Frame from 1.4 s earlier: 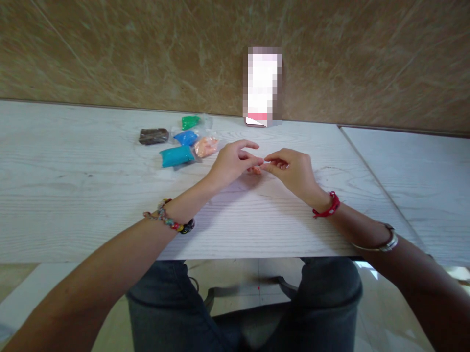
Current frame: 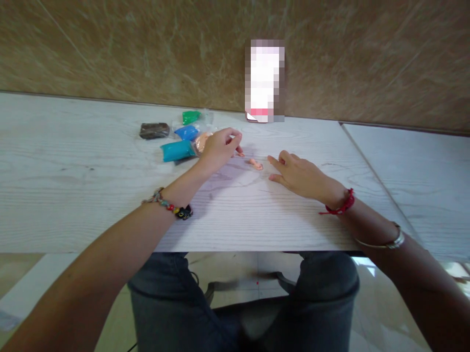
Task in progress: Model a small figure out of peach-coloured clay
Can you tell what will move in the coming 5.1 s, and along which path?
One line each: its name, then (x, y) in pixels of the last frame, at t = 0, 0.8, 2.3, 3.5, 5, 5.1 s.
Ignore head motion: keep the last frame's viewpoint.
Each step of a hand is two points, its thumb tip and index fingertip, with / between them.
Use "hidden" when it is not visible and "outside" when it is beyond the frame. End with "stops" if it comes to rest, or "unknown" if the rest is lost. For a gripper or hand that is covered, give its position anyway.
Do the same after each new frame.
left hand: (241, 137)/(243, 140) (243, 138)/(245, 142) (253, 161)/(255, 161) (254, 166)/(254, 170) stops
right hand: (270, 178)/(269, 160) (277, 164)/(272, 165) (267, 163)/(262, 167) (266, 166)/(260, 170) stops

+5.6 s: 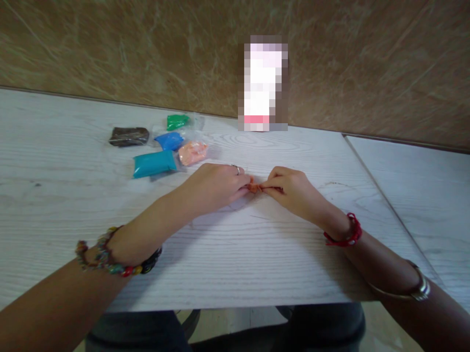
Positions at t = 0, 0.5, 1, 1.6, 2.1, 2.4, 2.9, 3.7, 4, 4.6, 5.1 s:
small peach clay piece: hidden hidden hidden hidden (253, 169) (257, 175) (260, 173) (259, 174) (262, 173) (260, 171) (266, 175)
left hand: (249, 189)/(244, 187) (252, 189)/(246, 186) (253, 189)/(247, 187) (231, 169)/(226, 169) (248, 169)/(247, 170) (252, 176)/(253, 177) (260, 178)/(257, 177) (256, 175)/(255, 181) (259, 174)/(257, 180) (261, 170)/(258, 182) (251, 164)/(251, 172)
right hand: (264, 188)/(255, 192) (259, 188)/(253, 192) (262, 187)/(256, 189) (268, 173)/(262, 172) (263, 177)/(259, 167) (260, 178)/(257, 178) (261, 174)/(259, 176) (263, 176)/(260, 180) (265, 175)/(261, 179) (264, 176)/(262, 178) (270, 176)/(267, 180)

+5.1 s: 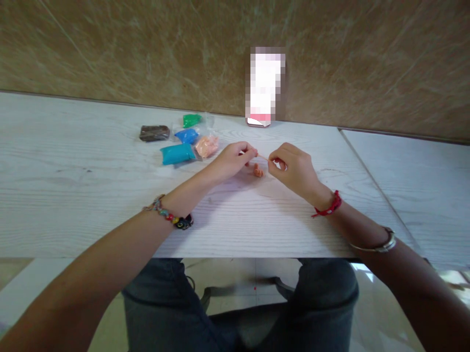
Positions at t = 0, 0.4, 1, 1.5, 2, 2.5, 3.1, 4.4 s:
left hand: (256, 152)/(256, 159) (259, 154)/(258, 160) (262, 156)/(260, 162) (245, 158)/(243, 162) (246, 161)/(243, 156) stops
right hand: (272, 161)/(269, 165) (266, 162)/(265, 160) (266, 161)/(265, 164) (273, 162)/(271, 164) (268, 169)/(262, 172) (272, 163)/(266, 166) (272, 167)/(268, 170) (286, 189)/(274, 176)

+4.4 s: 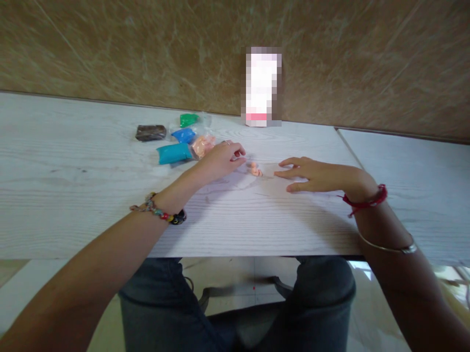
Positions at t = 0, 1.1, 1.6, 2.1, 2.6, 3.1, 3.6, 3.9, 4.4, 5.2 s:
left hand: (244, 159)/(243, 157) (240, 162)/(240, 164) (259, 162)/(255, 165) (260, 164)/(258, 167) (248, 158)/(247, 158) (238, 160)/(235, 162) (237, 160)/(235, 159) stops
right hand: (283, 188)/(271, 175) (272, 164)/(269, 168) (265, 161)/(265, 162) (262, 164)/(260, 167) (267, 163)/(268, 166) (276, 165)/(270, 167) (269, 166)/(267, 168) (272, 163)/(266, 167) (272, 164)/(269, 169) (278, 166)/(270, 163)

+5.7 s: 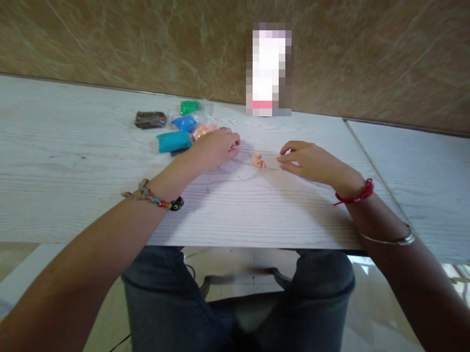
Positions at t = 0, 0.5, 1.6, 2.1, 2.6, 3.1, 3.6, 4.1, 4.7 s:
right hand: (280, 165)/(276, 164) (284, 176)/(275, 168) (278, 164)/(274, 166) (278, 157)/(271, 157) (275, 158)/(273, 159) (279, 162)/(273, 164) (280, 176)/(271, 164) (279, 182)/(268, 165) (285, 163)/(277, 152)

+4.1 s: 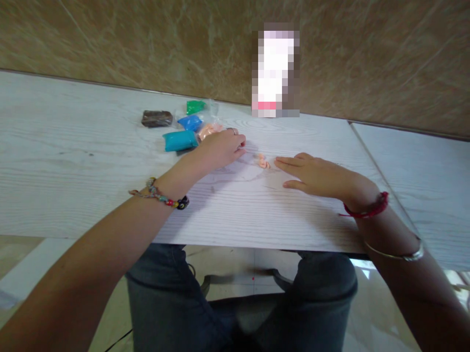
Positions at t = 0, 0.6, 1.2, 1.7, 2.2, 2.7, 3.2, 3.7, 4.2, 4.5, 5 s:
left hand: (244, 151)/(241, 148) (245, 151)/(241, 149) (259, 158)/(265, 156) (266, 163)/(258, 162) (267, 164)/(264, 158) (267, 168)/(266, 166) (264, 161)/(261, 157) (265, 160)/(261, 157) (264, 161)/(261, 159) (263, 161)/(260, 159) (260, 159)/(258, 158)
right hand: (284, 184)/(272, 166) (290, 164)/(282, 154) (277, 156)/(274, 158) (278, 164)/(277, 158) (289, 160)/(283, 162) (284, 174)/(279, 170) (286, 161)/(276, 163) (286, 163)/(284, 166) (290, 170)/(282, 170) (293, 176)/(282, 172) (291, 181)/(280, 168)

